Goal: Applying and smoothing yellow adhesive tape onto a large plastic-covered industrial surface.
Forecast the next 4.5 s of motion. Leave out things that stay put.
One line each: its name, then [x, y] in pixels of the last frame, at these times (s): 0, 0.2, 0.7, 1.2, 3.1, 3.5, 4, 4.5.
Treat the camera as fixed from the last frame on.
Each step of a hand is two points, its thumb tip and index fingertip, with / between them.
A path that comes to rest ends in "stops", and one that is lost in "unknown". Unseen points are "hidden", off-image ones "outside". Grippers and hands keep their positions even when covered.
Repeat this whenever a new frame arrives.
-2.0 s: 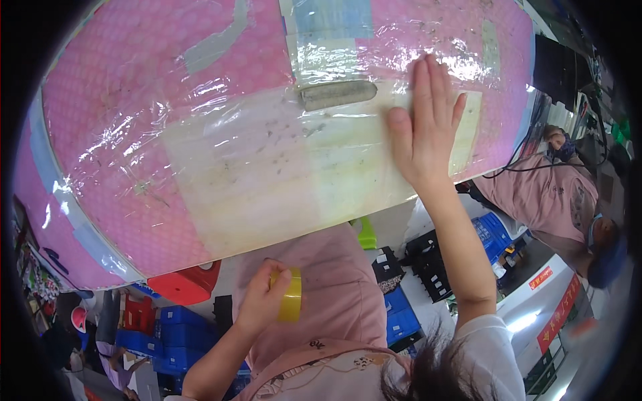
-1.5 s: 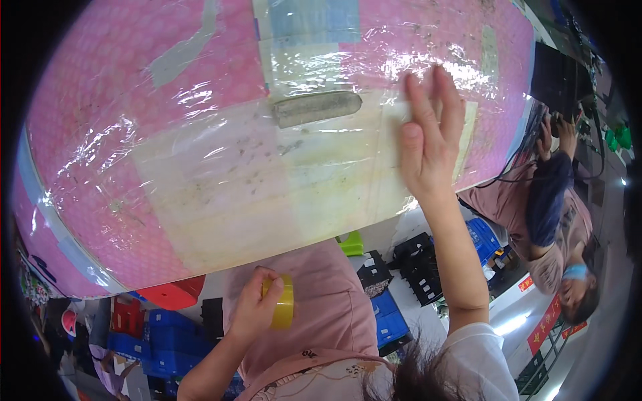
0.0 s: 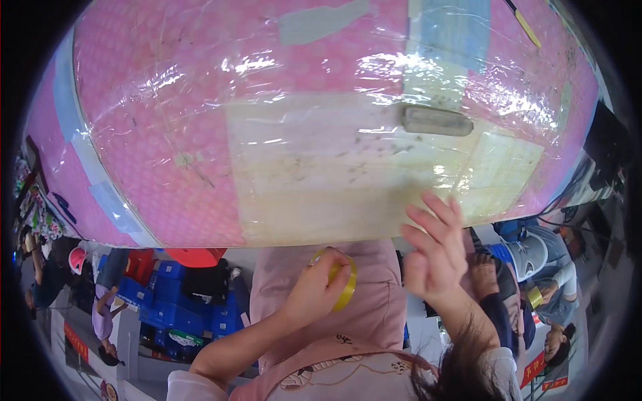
yellow tape roll: [341, 281] [323, 280] [304, 279] [312, 279] [341, 270] [333, 279] [322, 291] [418, 281]
yellow tape roll: [535, 297] [535, 297] [535, 297] [535, 297] [568, 186] [73, 194] [68, 202] [68, 202]
left hand: [346, 270]/[343, 263] [325, 269]/[323, 262] [305, 265]/[304, 262] [317, 265]/[314, 263] [351, 261]/[347, 255] [306, 273]/[308, 268] [324, 278]/[320, 274] [423, 279]/[417, 271]
right hand: [417, 243]/[408, 217] [352, 203]/[373, 148] [487, 166]/[516, 137] [480, 171]/[508, 141] [565, 177]/[585, 165] [68, 215]/[54, 204] [450, 195]/[482, 164] [483, 201]/[497, 165]

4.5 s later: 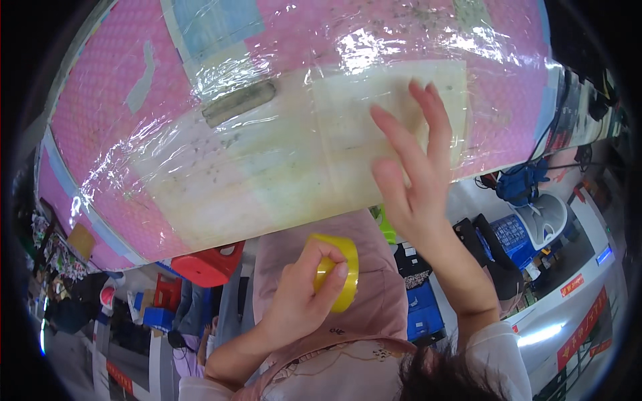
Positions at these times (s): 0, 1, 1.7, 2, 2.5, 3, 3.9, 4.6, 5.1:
yellow tape roll: [337, 273] [377, 246] [369, 275] [402, 254] [397, 247] [400, 240] [398, 239] [403, 236] [405, 238]
yellow-handled knife: outside outside outside outside outside outside outside [346, 31] [433, 158]
left hand: [342, 270]/[337, 261] [388, 290]/[381, 251] [377, 270]/[355, 233] [403, 233]/[399, 216] [399, 213]/[391, 200] [397, 202]/[389, 197] [399, 206]/[391, 194] [401, 194]/[394, 194] [403, 196]/[398, 201]
right hand: [364, 165]/[372, 114] [408, 222]/[408, 213] [410, 67]/[408, 67] [364, 22]/[365, 14] [364, 37]/outside [372, 109]/[338, 45] [389, 167]/[340, 98] [381, 56]/[373, 41] [457, 158]/[453, 149]

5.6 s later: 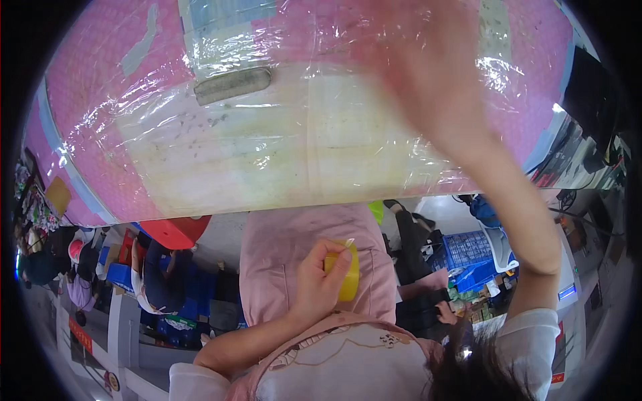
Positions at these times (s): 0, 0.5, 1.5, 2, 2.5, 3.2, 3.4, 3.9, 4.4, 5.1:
yellow tape roll: [343, 273] [294, 266] [203, 260] [196, 259] [182, 255] [177, 254] [185, 254] [199, 255] stops
yellow-handled knife: [415, 79] outside stops
left hand: [347, 254]/[344, 254] [299, 253]/[299, 254] [205, 255]/[207, 253] [199, 256]/[202, 253] [185, 260]/[186, 252] [192, 258]/[193, 247] [198, 254]/[201, 245] [205, 255]/[208, 250] stops
right hand: [362, 83]/[358, 15] [339, 131]/[357, 48] [191, 182]/[211, 119] [158, 162]/[192, 105] [168, 163]/[180, 112] [174, 261]/[167, 233] [196, 254]/[185, 234] [181, 178]/[198, 137] [189, 168]/[210, 145] [183, 159]/[208, 143]

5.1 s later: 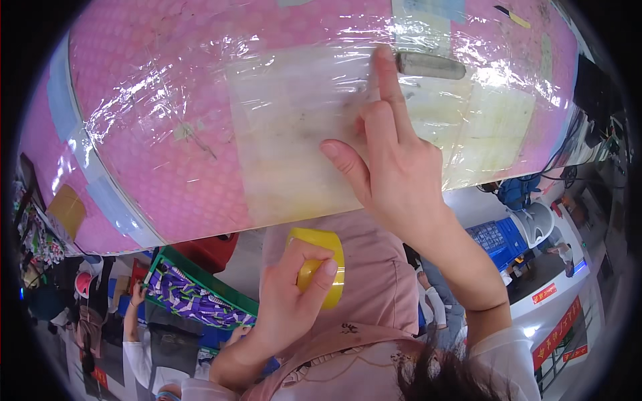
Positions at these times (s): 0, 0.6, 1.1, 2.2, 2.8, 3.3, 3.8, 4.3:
yellow tape roll: [319, 267] [324, 268] [326, 265] [324, 261] [171, 264] [117, 194] [135, 176] [132, 183]
left hand: [330, 267]/[323, 258] [335, 269]/[327, 259] [338, 263]/[330, 255] [343, 261]/[331, 232] [185, 258]/[163, 191] [124, 168]/[115, 135] [142, 161]/[130, 128] [143, 168]/[127, 132]
right hand: [327, 142]/[371, 123] [320, 142]/[367, 116] [343, 147]/[374, 135] [341, 240]/[345, 233] [371, 147]/[378, 147] [380, 65]/[389, 68] [381, 56]/[390, 67] [374, 59]/[397, 58]

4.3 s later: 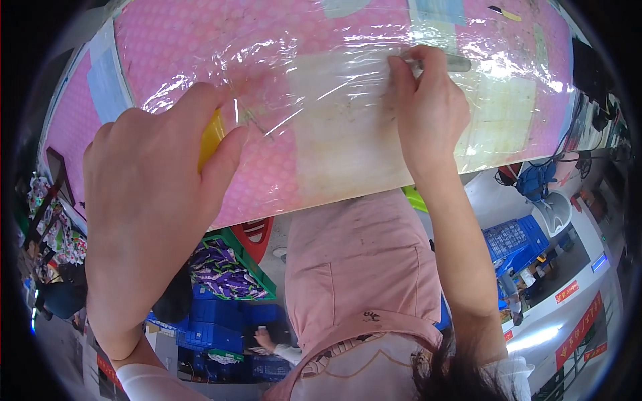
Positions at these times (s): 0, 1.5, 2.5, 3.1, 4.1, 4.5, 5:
yellow tape roll: [208, 145] [205, 148] [191, 152] [182, 152] stops
yellow-handled knife: [507, 14] [507, 14] [507, 14] [507, 14] [492, 11] [314, 101] [264, 107]
left hand: [220, 133]/[206, 104] [223, 145]/[211, 106] [227, 131]/[210, 118] [231, 140]/[216, 122] [235, 122]/[220, 113] [235, 117]/[218, 111] [234, 113]/[218, 117]
right hand: [395, 60]/[414, 58] [420, 70]/[440, 24] [317, 142]/[349, 63] [268, 169]/[259, 92] [497, 12]/[492, 5] [332, 103]/[324, 89] [266, 111]/[268, 106]

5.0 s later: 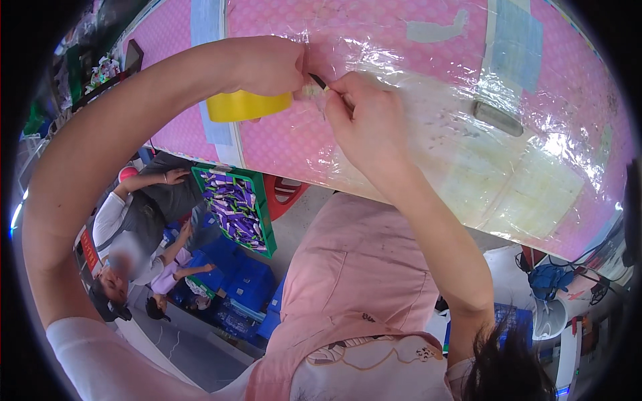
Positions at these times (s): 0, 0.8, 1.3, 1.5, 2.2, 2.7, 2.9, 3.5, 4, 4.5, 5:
yellow tape roll: [250, 100] [235, 133] [280, 211] [276, 205] [272, 211] [281, 212] [282, 213] [285, 215] [293, 219] [306, 224] [300, 214]
yellow-handled knife: [329, 90] [388, 14] outside stops
left hand: [303, 85]/[290, 82] [249, 117]/[243, 107] [302, 228]/[303, 217] [300, 220]/[298, 210] [287, 222]/[286, 215] [296, 229]/[294, 219] [297, 230]/[296, 221] [302, 232]/[302, 222] [310, 235]/[311, 225] [326, 239]/[326, 229] [323, 220]/[318, 212]
right hand: [329, 94]/[334, 91] outside [279, 133]/[292, 72] [286, 136]/[293, 77] [391, 135]/[460, 117] [365, 119]/[425, 82] [358, 86]/[432, 58] [378, 78]/[434, 44] [287, 91]/[299, 31] [285, 99]/[276, 39] [310, 147]/[277, 102]

